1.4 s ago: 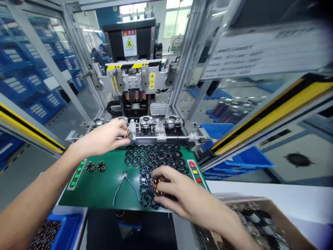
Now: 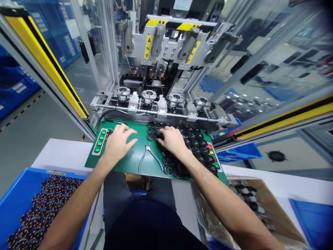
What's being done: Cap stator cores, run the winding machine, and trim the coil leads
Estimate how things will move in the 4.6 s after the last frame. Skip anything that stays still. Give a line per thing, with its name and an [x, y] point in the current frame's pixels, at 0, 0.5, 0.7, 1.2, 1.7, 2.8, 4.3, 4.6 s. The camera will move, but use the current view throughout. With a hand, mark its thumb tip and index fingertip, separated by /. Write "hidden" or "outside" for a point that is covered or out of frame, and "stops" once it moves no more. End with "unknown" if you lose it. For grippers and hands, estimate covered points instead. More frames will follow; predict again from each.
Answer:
black-capped stator core: hidden [148, 140] [140, 154] [118, 162] [115, 164] [121, 85] [125, 93] [124, 90]
black-capped stator core: [160, 135] [160, 140] [156, 153] [137, 160] [139, 156] [153, 88] [149, 94] [150, 94]
left hand: [133, 141]/[134, 136] [152, 144]/[148, 139] [148, 160]/[140, 146] [122, 165]/[121, 157] [119, 165]/[119, 158] [123, 92]/[123, 83] [125, 101]/[126, 87] [149, 131]/[149, 129]
right hand: [155, 140]/[156, 135] [158, 143]/[159, 140] [153, 158]/[153, 147] [133, 164]/[134, 158] [135, 160]/[133, 151] [153, 92]/[152, 86] [151, 100]/[149, 93] [157, 132]/[159, 129]

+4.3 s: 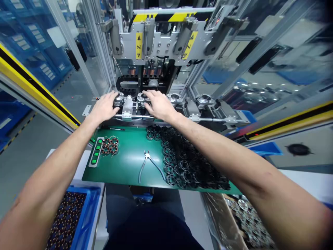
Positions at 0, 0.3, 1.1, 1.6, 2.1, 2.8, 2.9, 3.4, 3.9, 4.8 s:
black-capped stator core: hidden hidden [118, 175] [115, 177] [112, 183] [117, 184] [121, 174] [171, 85] [174, 89] [174, 95]
black-capped stator core: hidden [162, 135] [149, 189] [136, 175] [136, 173] [134, 169] [145, 156] [223, 79] [216, 87] [209, 97]
left hand: [119, 107]/[118, 92] [146, 138]/[147, 135] [123, 180]/[118, 167] [119, 177]/[116, 169] [115, 182]/[115, 174] [121, 183]/[122, 175] [123, 178]/[124, 169] [172, 93]/[173, 82] [173, 95]/[175, 88] [129, 88]/[122, 78]
right hand: [146, 104]/[144, 96] [156, 138]/[158, 134] [148, 198]/[143, 175] [131, 177]/[131, 170] [133, 178]/[129, 166] [133, 172]/[131, 164] [144, 161]/[141, 152] [213, 87]/[210, 80] [209, 95]/[204, 90] [209, 106]/[205, 91]

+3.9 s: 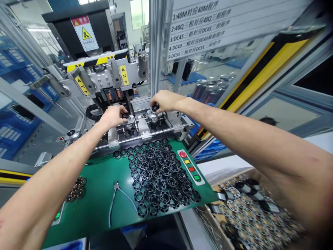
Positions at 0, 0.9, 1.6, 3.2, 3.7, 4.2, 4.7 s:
black-capped stator core: [155, 107] [153, 117] [153, 117] [153, 117] hidden hidden hidden
left hand: [126, 122]/[126, 115] [79, 130]/[73, 121] [99, 139]/[96, 125] [98, 209]/[100, 202] outside [246, 209]/[240, 201] [293, 235]/[281, 221]
right hand: [156, 112]/[151, 109] [158, 122]/[151, 110] [132, 131]/[123, 119] unknown

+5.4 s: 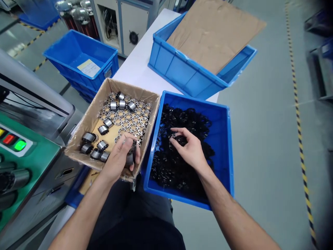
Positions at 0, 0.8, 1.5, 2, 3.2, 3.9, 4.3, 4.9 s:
steel stator core: [130, 147] [131, 149] [133, 151] [141, 146] [132, 149] [139, 144] [144, 144] [126, 155]
steel stator core: [129, 160] hidden hidden [142, 159] hidden hidden [143, 160] [120, 137]
black plastic end cap: [177, 140] [147, 150] [148, 149] [148, 145] [154, 145] [151, 145] [147, 146] [122, 159]
left hand: [134, 135]/[135, 142] [147, 147]/[142, 143] [151, 147]/[143, 142] [139, 134]/[144, 139] [137, 131]/[133, 140] [146, 139]/[146, 138] [142, 136]/[151, 134] [129, 139]/[122, 132]
right hand: [171, 137]/[170, 131] [149, 155]/[146, 145] [152, 152]/[153, 148] [148, 151]/[153, 150] [156, 152]/[161, 141] [148, 156]/[154, 142] [147, 154]/[150, 143] [162, 130]/[160, 129]

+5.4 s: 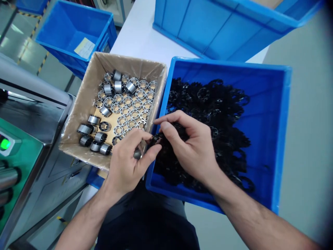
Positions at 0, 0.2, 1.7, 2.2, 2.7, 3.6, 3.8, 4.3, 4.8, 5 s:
steel stator core: [140, 149] [139, 132] [140, 143] [142, 155] [148, 160] [141, 141] [143, 143] [118, 138] [123, 144] [123, 144]
black plastic end cap: [155, 141] [142, 129] [143, 144] [142, 147] [147, 152] hidden hidden [110, 139] hidden hidden
black plastic end cap: hidden [176, 147] [166, 147] [173, 141] [173, 134] [156, 141] [149, 142] [126, 138] [125, 145] [125, 145]
left hand: [158, 142]/[150, 147] [143, 136]/[138, 139] [133, 131]/[149, 133] [169, 157]/[151, 150] [162, 149]/[157, 154] [136, 131]/[148, 131] [138, 133]/[148, 129] [132, 138]/[128, 133] [117, 129]/[122, 125] [114, 127]/[117, 123]
right hand: [160, 122]/[154, 127] [156, 122]/[151, 126] [138, 158]/[140, 144] [161, 123]/[164, 126] [166, 118]/[172, 125] [152, 138]/[150, 135] [150, 137]/[145, 140] [155, 135]/[155, 125] [148, 131]/[149, 123] [154, 126]/[156, 126]

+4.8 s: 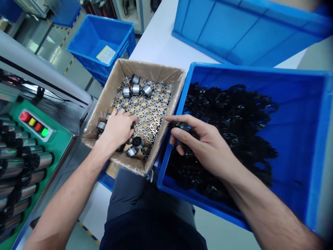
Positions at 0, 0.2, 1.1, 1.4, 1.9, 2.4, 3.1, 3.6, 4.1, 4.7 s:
steel stator core: hidden [130, 126] [155, 136] [158, 138] [159, 140] [153, 138] [158, 137] [156, 140] [128, 134] [125, 135]
steel stator core: hidden hidden [152, 153] [155, 155] [157, 156] [156, 155] [155, 155] hidden hidden [148, 137]
black plastic end cap: [177, 128] [180, 128] [169, 135] [164, 140] [165, 142] [156, 138] [152, 140] [149, 142] hidden hidden
black plastic end cap: hidden hidden [177, 133] [174, 137] [173, 141] [182, 140] [165, 139] [163, 139] [134, 132] [129, 137]
black plastic end cap: hidden hidden hidden hidden hidden hidden hidden hidden [181, 146] [193, 127]
left hand: [131, 128]/[136, 124] [130, 126]/[132, 122] [149, 124]/[162, 129] [152, 128]/[169, 127] [154, 128]/[170, 128] [147, 125]/[162, 137] [152, 125]/[164, 132] [164, 137]/[168, 129] [146, 130]/[136, 114] [149, 118]/[157, 137]
right hand: [166, 130]/[166, 122] [173, 125]/[173, 126] [163, 136]/[171, 130] [165, 138]/[167, 133] [169, 142]/[165, 137] [164, 140]/[181, 134] [168, 136]/[166, 139] [167, 137]/[161, 140] [184, 156]/[177, 144] [189, 129]/[190, 126]

